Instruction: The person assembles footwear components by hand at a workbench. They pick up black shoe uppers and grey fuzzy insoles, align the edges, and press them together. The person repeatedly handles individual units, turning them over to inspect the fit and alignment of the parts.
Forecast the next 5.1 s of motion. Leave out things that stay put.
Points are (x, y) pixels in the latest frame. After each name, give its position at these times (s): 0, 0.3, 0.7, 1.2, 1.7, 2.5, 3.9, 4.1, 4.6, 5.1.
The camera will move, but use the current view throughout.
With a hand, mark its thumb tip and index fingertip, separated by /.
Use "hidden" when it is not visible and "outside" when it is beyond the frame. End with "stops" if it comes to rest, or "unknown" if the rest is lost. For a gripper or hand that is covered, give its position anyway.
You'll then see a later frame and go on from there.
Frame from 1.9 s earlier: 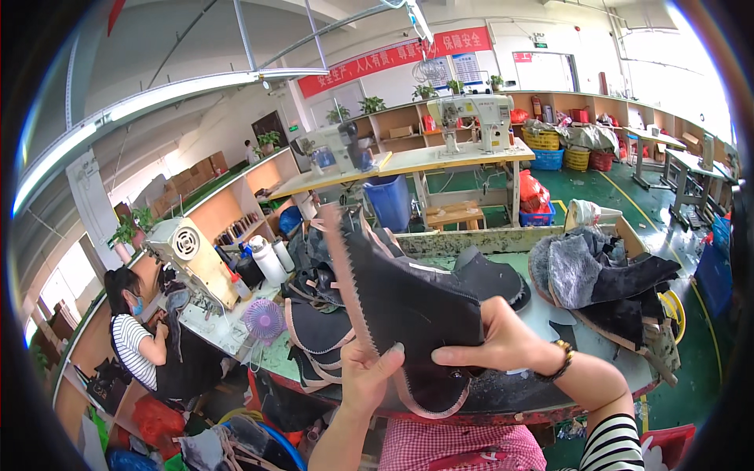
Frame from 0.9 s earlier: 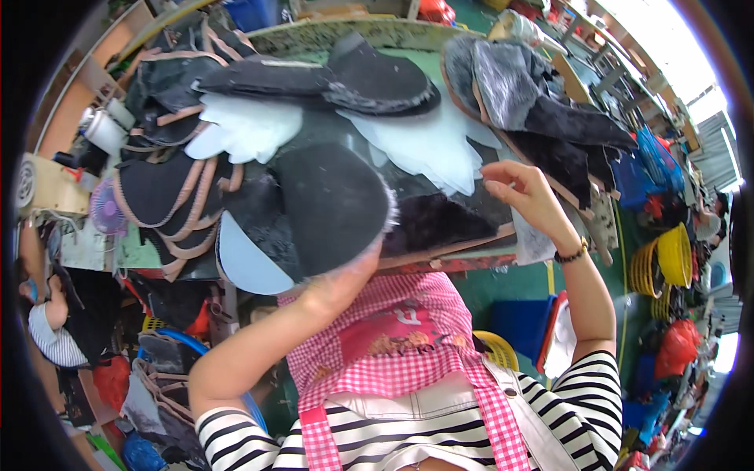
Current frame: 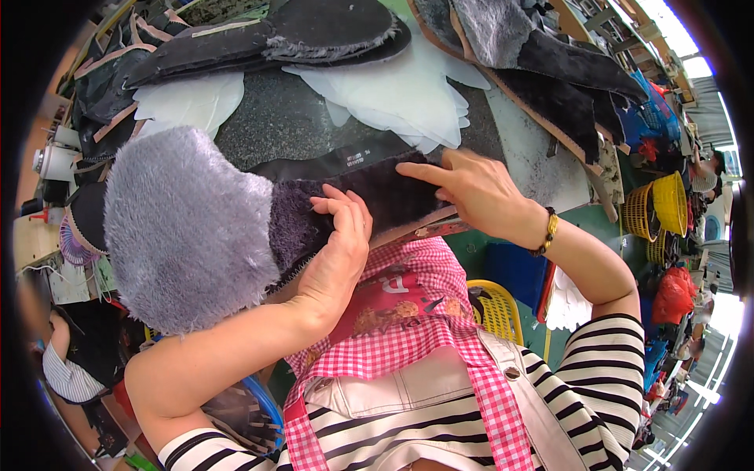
black shoe upper with grey fur lining: (265, 218) (268, 223) (313, 189) (306, 188) (313, 194) (300, 191) (327, 333) (326, 350) (257, 317) (252, 163)
left hand: (339, 232)/(347, 192) (339, 224)/(346, 190) (304, 267)/(241, 237) (199, 214)/(223, 194) (227, 221)/(218, 233) (239, 220)/(218, 219) (290, 380)/(260, 396) (291, 364)/(241, 385) (174, 293)/(150, 270) (233, 231)/(236, 237)
right hand: (450, 195)/(409, 168) (428, 206)/(409, 156) (429, 220)/(385, 159) (373, 195)/(328, 165) (381, 200)/(340, 202) (306, 136)/(289, 98) (390, 269)/(305, 255) (370, 306)/(295, 308) (215, 187)/(131, 175) (326, 159)/(345, 129)

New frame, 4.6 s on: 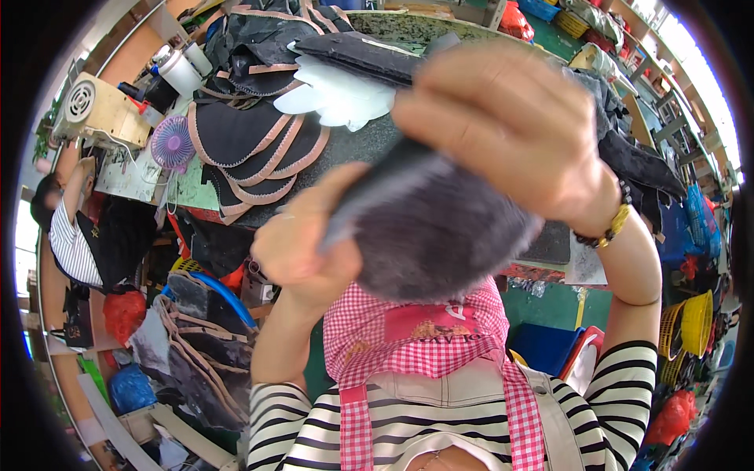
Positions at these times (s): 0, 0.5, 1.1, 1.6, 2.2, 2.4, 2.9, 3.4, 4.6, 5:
black shoe upper with grey fur lining: (436, 224) (393, 153) (390, 158) (398, 169) (402, 169) (387, 177) (384, 185) (375, 178) (414, 275) (434, 311)
left hand: (345, 193)/(345, 163) (352, 203)/(350, 209) (366, 212)/(355, 214) (367, 215)/(355, 215) (436, 236)/(436, 208) (370, 255)/(386, 240) (335, 246)/(350, 227) (336, 255)/(362, 232) (296, 247)/(288, 237) (385, 299)/(367, 279)
right hand: (467, 135)/(446, 95) (454, 180)/(469, 166) (408, 206)/(423, 175) (425, 182)/(448, 176) (450, 157)/(457, 136) (461, 143)/(427, 117) (445, 201)/(416, 187) (402, 252)/(374, 220) (471, 219)/(452, 198) (499, 261)/(486, 233)

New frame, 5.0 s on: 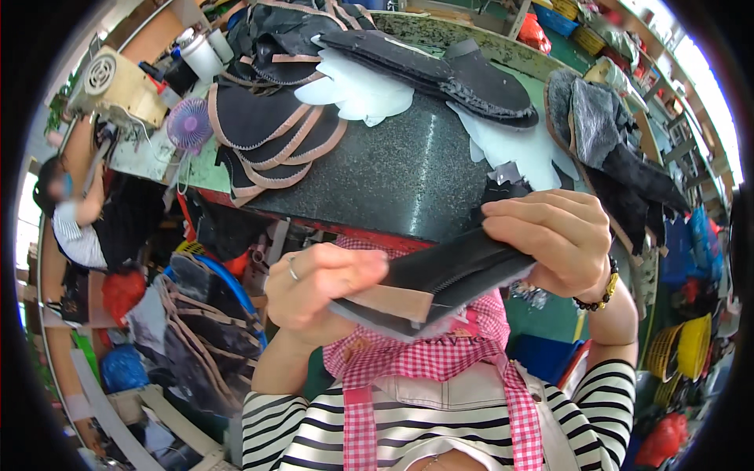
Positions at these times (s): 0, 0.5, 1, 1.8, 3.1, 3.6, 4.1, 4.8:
black shoe upper with grey fur lining: (442, 283) (459, 277) (609, 133) (606, 107) (613, 119) stops
black shoe upper with tan trim: hidden hidden hidden (278, 35) (250, 19) (318, 79) (294, 77) (402, 144)
white crescent toe stiffener: hidden hidden hidden hidden (517, 139) (517, 139) (521, 144) (419, 140)
left hand: (389, 283)/(374, 259) (396, 250)/(405, 224) (458, 126)/(449, 79) (265, 76)/(255, 51) (180, 22)/(176, 22) (288, 137)/(272, 111) (346, 91)/(318, 63) (408, 214)/(403, 191)
right hand: (505, 251)/(493, 220) (484, 256)/(487, 206) (666, 127)/(666, 122) (588, 138)/(588, 113) (508, 166)/(502, 144) (532, 181)/(528, 153) (524, 164)/(520, 150) (492, 197)/(494, 187)

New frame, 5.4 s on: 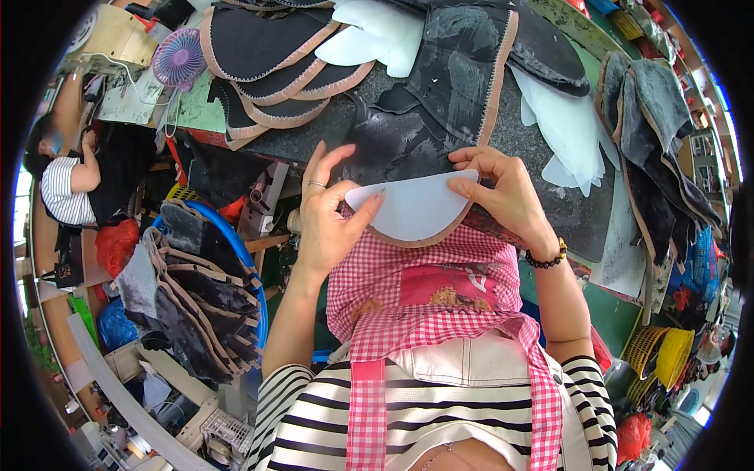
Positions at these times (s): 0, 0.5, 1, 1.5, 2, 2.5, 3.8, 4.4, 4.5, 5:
black shoe upper with tan trim: (436, 124) (436, 129) (428, 165) (432, 133) (432, 133) (432, 133) (414, 131) (548, 318) (560, 318) (545, 310)
white crescent toe stiffener: (412, 206) (419, 202) (361, 215) (368, 156) (368, 156) (368, 156) (368, 156) hidden hidden hidden
white notched heel stiffener: hidden hidden (412, 39) (398, 42) (475, 16) (546, 135) (480, 145) hidden hidden hidden
left hand: (377, 198)/(366, 196) (411, 226)/(407, 209) (315, 219)/(310, 214) (333, 49)/(309, 58) (375, 21)/(357, 33) (472, 184)/(477, 156) (423, 182)/(435, 170) (486, 313)/(509, 254) (499, 324)/(522, 254) (518, 340)/(547, 290)
right hand: (455, 185)/(461, 176) (463, 224)/(452, 228) (552, 171)/(549, 153) (432, 74)/(433, 48) (509, 28)/(496, 35) (576, 169)/(575, 130) (496, 184)/(500, 174) (564, 350)/(553, 297) (592, 362)/(561, 311) (590, 284)/(591, 221)

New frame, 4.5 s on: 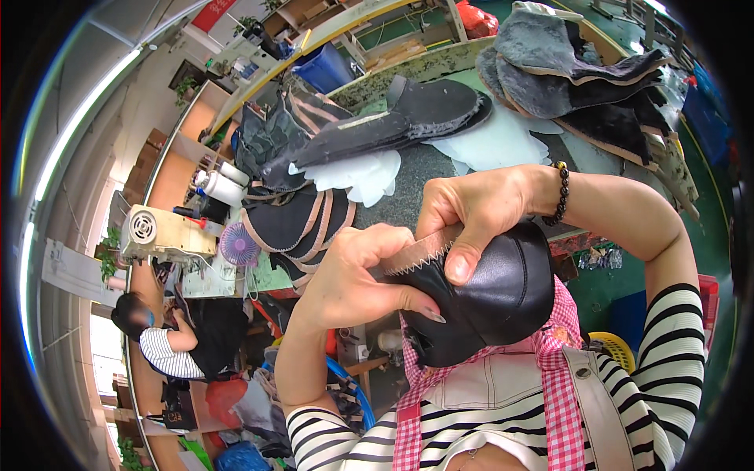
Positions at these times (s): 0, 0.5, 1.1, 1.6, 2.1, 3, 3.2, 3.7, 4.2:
black shoe upper with tan trim: (483, 288) (467, 290) (407, 153) (525, 105) (526, 190) (491, 180) (493, 183) (518, 169) (501, 85)
black-backed grey fur lining piece: (389, 120) (389, 120) (389, 120) (389, 120) (398, 120) (392, 119) (397, 118) (373, 150) (460, 209)
left hand: (433, 314)/(412, 268) (425, 313)/(423, 276) (408, 168)/(406, 159) (441, 156)/(435, 143) (420, 132)/(420, 122) (424, 135)/(424, 114) (418, 128)/(420, 121) (393, 200)/(399, 185) (489, 251)/(489, 227)
right hand: (458, 297)/(457, 283) (454, 254)/(444, 220) (419, 156)/(414, 140) (575, 68)/(543, 53) (539, 178)/(522, 169) (442, 166)/(440, 149) (451, 169)/(446, 148) (464, 129)/(460, 118) (556, 83)/(507, 57)

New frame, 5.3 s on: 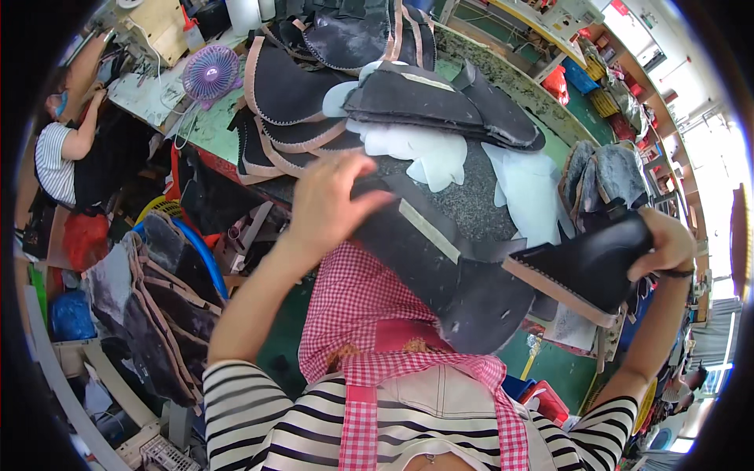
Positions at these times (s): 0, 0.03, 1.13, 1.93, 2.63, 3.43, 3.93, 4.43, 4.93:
black shoe upper with tan trim: (589, 268) (591, 274) (464, 248) (450, 234) (441, 248) (475, 342) (498, 358) (478, 340) (487, 335)
black-backed grey fur lining piece: (442, 265) (443, 267) (443, 267) (391, 186) (400, 192) (474, 312) (476, 337) (485, 327) (481, 298)
left hand: (372, 209)/(361, 178) (398, 223)/(391, 175) (406, 225)/(399, 232) (375, 214)/(358, 224) (403, 228)/(393, 212) (416, 349)/(424, 334) (434, 363)/(442, 346) (431, 369)/(444, 350) (443, 325)/(441, 311)
right hand: (620, 283)/(604, 254) (628, 290)/(611, 257) (469, 241)/(469, 235) (429, 208)/(446, 220) (427, 226)/(438, 208) (498, 341)/(510, 313) (493, 347)/(491, 305) (500, 335)/(502, 302) (493, 316)/(487, 270)

